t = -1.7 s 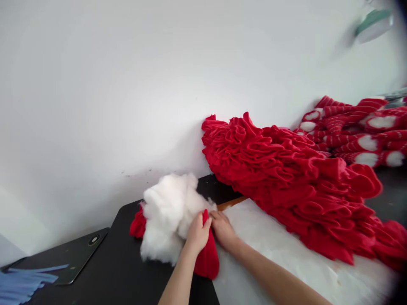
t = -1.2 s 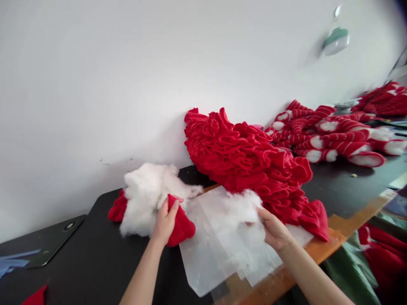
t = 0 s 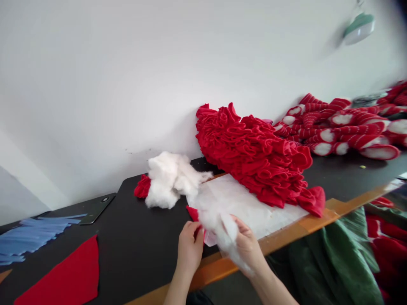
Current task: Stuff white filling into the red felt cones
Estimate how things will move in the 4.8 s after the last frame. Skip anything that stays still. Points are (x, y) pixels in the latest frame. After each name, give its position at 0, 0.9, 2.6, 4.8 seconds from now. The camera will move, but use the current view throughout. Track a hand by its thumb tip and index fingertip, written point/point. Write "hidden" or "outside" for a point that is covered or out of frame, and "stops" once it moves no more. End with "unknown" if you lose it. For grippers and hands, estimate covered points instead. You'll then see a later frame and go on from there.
red felt cone: (195, 217) (201, 222) (190, 219) (199, 235)
large tuft of white filling: (223, 231) hidden (201, 236) hidden
left hand: (201, 229)/(204, 230) (216, 241)/(222, 246) (183, 212)/(182, 205) (184, 213)/(192, 206)
right hand: (223, 224)/(221, 218) (204, 229)/(203, 233) (195, 226)/(184, 224) (199, 256)/(188, 231)

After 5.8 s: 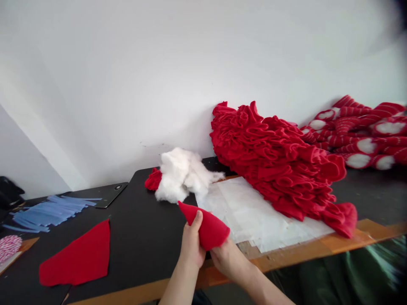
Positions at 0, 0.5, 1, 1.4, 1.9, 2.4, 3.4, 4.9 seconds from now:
red felt cone: (207, 227) (206, 225) (215, 227) (215, 228) (207, 226) (204, 227) (205, 189) (211, 220)
left hand: (199, 210)/(203, 213) (199, 209)/(203, 214) (208, 215)/(212, 213) (200, 209)/(212, 209) (196, 211)/(202, 213) (196, 212)/(209, 217) (208, 178)/(208, 177) (210, 232)/(205, 220)
right hand: (210, 242)/(196, 228) (219, 229)/(213, 224) (211, 238)/(207, 220) (211, 247)/(205, 222) (223, 247)/(220, 231) (212, 251)/(210, 248) unknown

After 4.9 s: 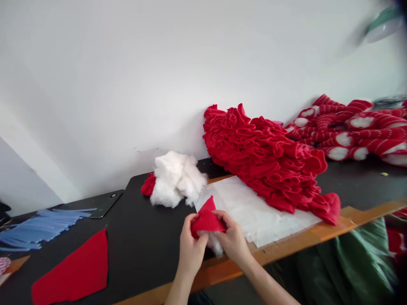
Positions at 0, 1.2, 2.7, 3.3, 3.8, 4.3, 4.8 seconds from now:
red felt cone: (207, 220) (215, 228) (209, 228) (211, 232) (213, 229) (211, 228) (205, 238)
tuft of white filling: (214, 242) (217, 243) (215, 245) (216, 251) (214, 239) (218, 237) hidden
left hand: (207, 233)/(202, 221) (203, 239)/(203, 231) (204, 235)/(206, 235) (206, 232)/(207, 231) (213, 248)/(204, 226) (185, 229)/(198, 225) (197, 226)/(198, 221)
right hand: (217, 231)/(212, 215) (223, 235)/(228, 239) (222, 233)/(216, 227) (219, 233)/(214, 224) (221, 227)/(217, 219) (219, 222)/(221, 220) (214, 231)/(208, 227)

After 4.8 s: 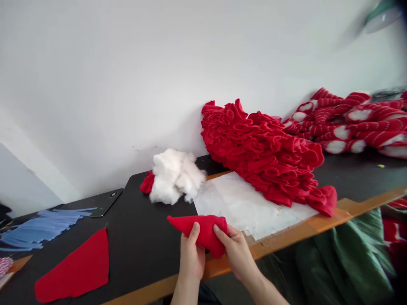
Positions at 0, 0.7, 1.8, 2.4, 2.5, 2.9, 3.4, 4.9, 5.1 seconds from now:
red felt cone: (203, 231) (201, 235) (185, 201) (206, 209) (204, 213) (183, 206) (198, 197) (259, 258) outside
tuft of white filling: hidden hidden (186, 214) (187, 212) (187, 212) (188, 210) (202, 203) hidden hidden
left hand: (196, 220)/(196, 216) (161, 213)/(174, 208) (182, 189)/(187, 191) (202, 196)/(207, 199) (200, 201)/(204, 202) (180, 194)/(186, 192) (197, 187)/(202, 189) (233, 230)/(245, 230) (269, 252)/(277, 258)
right hand: (212, 225)/(206, 222) (212, 221)/(208, 223) (189, 196)/(189, 198) (213, 211)/(211, 209) (210, 210)/(208, 208) (189, 192)/(190, 192) (214, 198)/(216, 202) (295, 265)/(276, 256) outside

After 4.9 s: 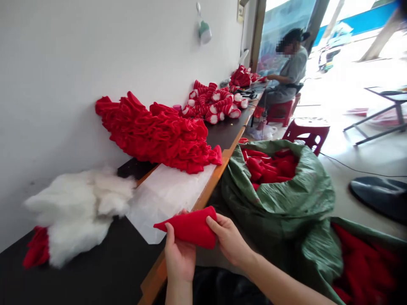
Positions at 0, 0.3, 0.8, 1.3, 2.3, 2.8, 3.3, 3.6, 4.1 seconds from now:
red felt cone: (192, 228) (243, 229) hidden hidden hidden hidden hidden hidden hidden
bunch of flat red felt cones: (38, 247) (38, 247) (38, 247) (38, 247) (17, 287) outside stops
red felt cone: hidden hidden hidden hidden (69, 237) (41, 266) outside outside (83, 286)
red felt cone: hidden hidden hidden hidden hidden hidden outside outside (87, 301)
left hand: (170, 220)/(180, 212) (199, 215)/(204, 216) (186, 223)/(187, 221) (120, 286)/(127, 289) (22, 281)/(21, 277) (78, 218)/(76, 216) outside/(4, 288) outside (41, 300)/(50, 290)
right hand: (208, 215)/(200, 217) (258, 220)/(246, 223) unknown

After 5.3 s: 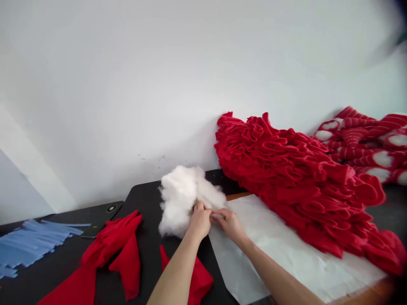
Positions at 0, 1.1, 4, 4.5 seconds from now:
red felt cone: (194, 275) (223, 273) hidden (208, 228)
left hand: (213, 217)/(215, 215) outside unknown
right hand: (216, 215)/(213, 216) (234, 283)/outside (215, 275)/(203, 264) (205, 189)/(203, 189)

